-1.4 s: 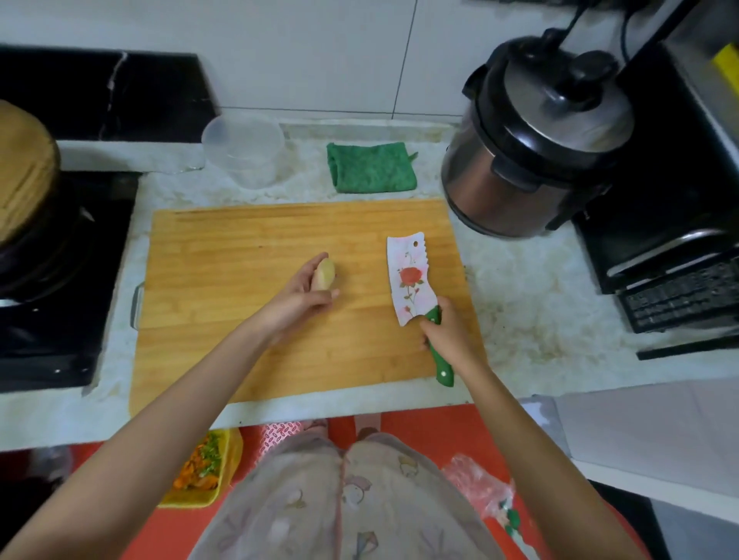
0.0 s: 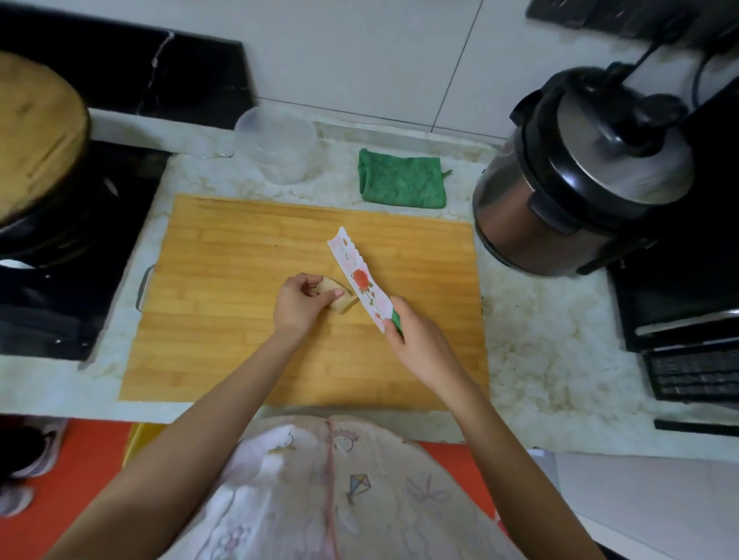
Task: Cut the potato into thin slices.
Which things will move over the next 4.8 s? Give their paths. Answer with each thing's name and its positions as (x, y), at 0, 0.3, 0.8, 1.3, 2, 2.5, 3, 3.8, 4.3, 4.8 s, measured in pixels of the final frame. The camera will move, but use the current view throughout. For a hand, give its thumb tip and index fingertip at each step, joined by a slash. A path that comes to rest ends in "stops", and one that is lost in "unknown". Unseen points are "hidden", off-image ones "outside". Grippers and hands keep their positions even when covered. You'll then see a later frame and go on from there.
green-handled knife with rose-printed blade: (371, 292) (369, 287) (365, 284) (364, 285) (363, 286) (398, 282) (404, 288) (393, 293) (381, 300) (386, 311)
peeled potato piece: (337, 296) (339, 292) (338, 293) (339, 292) (334, 293) (323, 303) (343, 319) (343, 319) (337, 321) (339, 329)
tiny potato scrap: hidden hidden hidden hidden hidden (359, 297) (355, 299) (300, 290) (266, 285) (266, 285)
left hand: (340, 290)/(322, 281) (344, 286)/(326, 278) (343, 289)/(328, 279) (341, 288)/(329, 277) (333, 293)/(324, 277) (318, 311)/(325, 289) (347, 300)/(342, 299) (273, 278)/(284, 270) (336, 328)/(333, 308) (334, 332)/(350, 317)
right hand: (386, 317)/(387, 307) (385, 310)/(384, 300) (380, 307)/(380, 299) (380, 311)/(381, 306) (376, 319)/(374, 302) (406, 307)/(400, 292) (411, 312)/(405, 305) (401, 318)/(395, 307) (392, 325)/(387, 308) (397, 337)/(394, 314)

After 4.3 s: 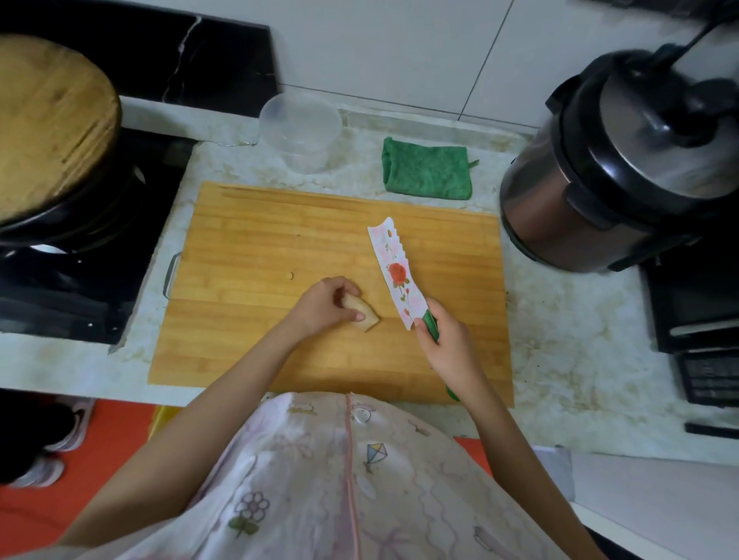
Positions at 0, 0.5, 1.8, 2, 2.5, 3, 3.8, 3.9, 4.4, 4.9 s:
green-handled knife with rose-printed blade: (408, 293) (411, 304) (382, 310) (380, 308) (415, 305) (412, 305) (400, 305) (398, 303) (384, 303) (379, 298)
peeled potato piece: (360, 313) (362, 321) (358, 312) (359, 311) (371, 305) stops
left hand: (359, 320)/(357, 300) (357, 324)/(373, 309) (356, 321)/(347, 296) (356, 318)/(347, 295) (382, 332)/(369, 280) (383, 329)/(370, 280) (377, 318)/(363, 292) (377, 318)/(363, 292) (374, 315)/(367, 289) (372, 314)/(362, 298)
right hand: (418, 320)/(412, 302) (422, 331)/(419, 308) (404, 344)/(396, 319) (402, 341)/(395, 323) (422, 330)/(421, 306) (421, 332)/(417, 308) (413, 339)/(408, 297) (410, 336)/(406, 294) (397, 336)/(396, 299) (392, 325)/(392, 291)

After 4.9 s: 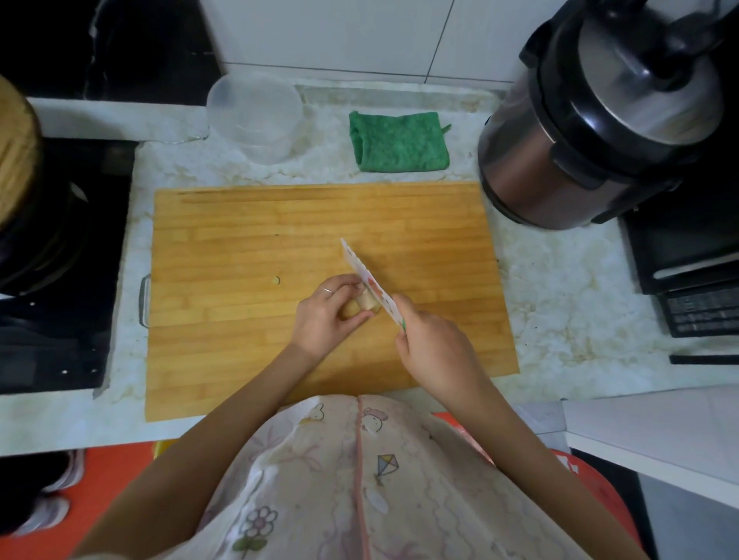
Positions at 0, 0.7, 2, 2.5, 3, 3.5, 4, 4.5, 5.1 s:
green-handled knife with rose-printed blade: (380, 294) (365, 283) (382, 289) (384, 290) (378, 288) (384, 296) (382, 299) (387, 288) (365, 285)
right hand: (399, 321)/(391, 285) (392, 321)/(381, 282) (400, 320)/(394, 297) (402, 324)/(396, 300) (399, 323)/(389, 297) (399, 335)/(392, 307) (410, 338)/(398, 302) (408, 323)/(396, 282) (394, 330)/(382, 289)

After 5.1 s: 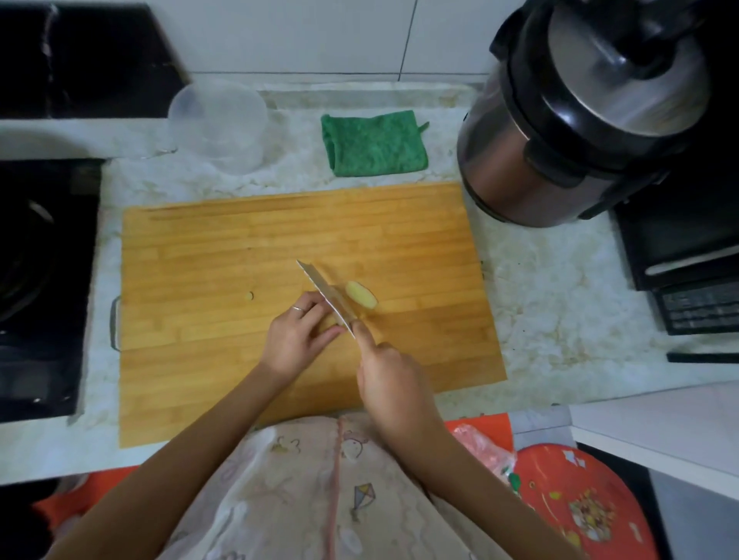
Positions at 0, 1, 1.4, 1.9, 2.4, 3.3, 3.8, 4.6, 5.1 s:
green-handled knife with rose-printed blade: (333, 301) (334, 299) (343, 303) (357, 305) (333, 305) (329, 303) (328, 303) (334, 303) (346, 314)
right hand: (365, 347)/(351, 304) (364, 345)/(353, 299) (366, 345)/(357, 302) (374, 341)/(363, 299) (368, 355)/(353, 313) (366, 350)/(349, 302) (363, 347)/(349, 303) (364, 351)/(352, 305) (373, 364)/(362, 317)

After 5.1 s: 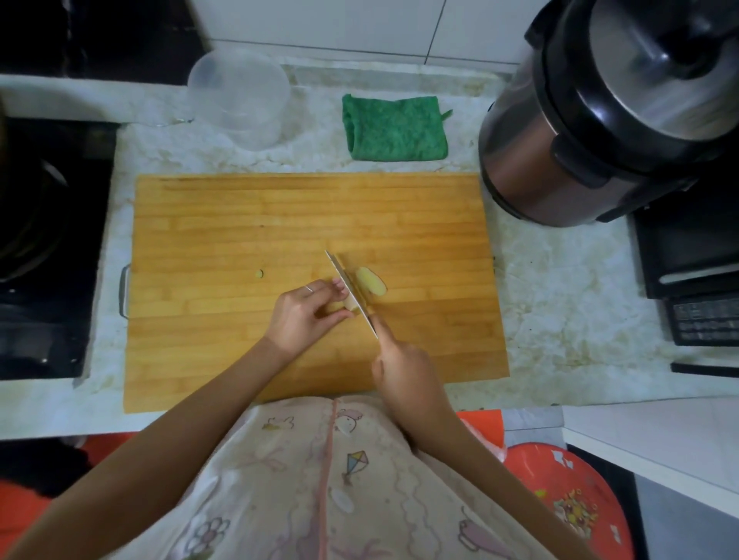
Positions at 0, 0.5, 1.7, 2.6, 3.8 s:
green-handled knife with rose-printed blade: (356, 298) (358, 295) (384, 298) (344, 303) (360, 305)
right hand: (379, 350)/(372, 303) (378, 342)/(372, 297) (402, 340)/(394, 300) (385, 352)/(368, 306) (392, 350)/(377, 304)

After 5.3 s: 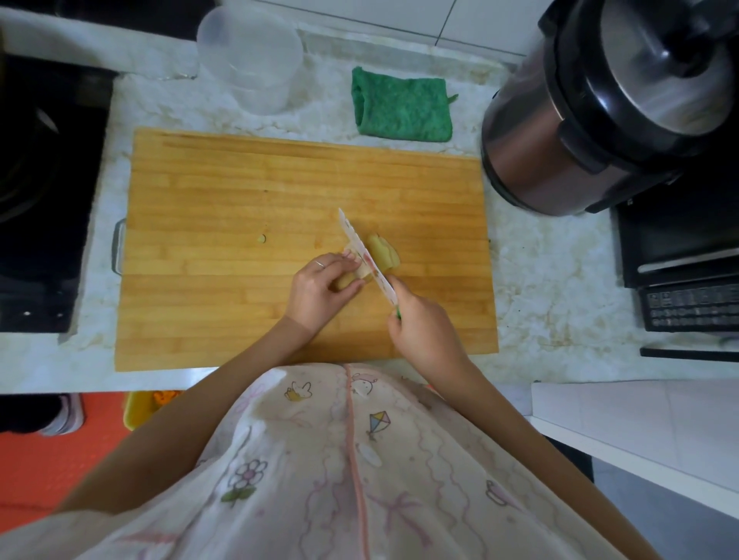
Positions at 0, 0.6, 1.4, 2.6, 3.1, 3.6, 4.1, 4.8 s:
green-handled knife with rose-printed blade: (373, 266) (366, 266) (370, 261) (397, 260) (387, 274) (366, 279) (361, 269) (365, 271)
right hand: (394, 307)/(384, 265) (387, 310)/(381, 267) (383, 307)/(380, 266) (403, 306)/(406, 264) (399, 314)/(393, 276) (390, 319)/(382, 274) stops

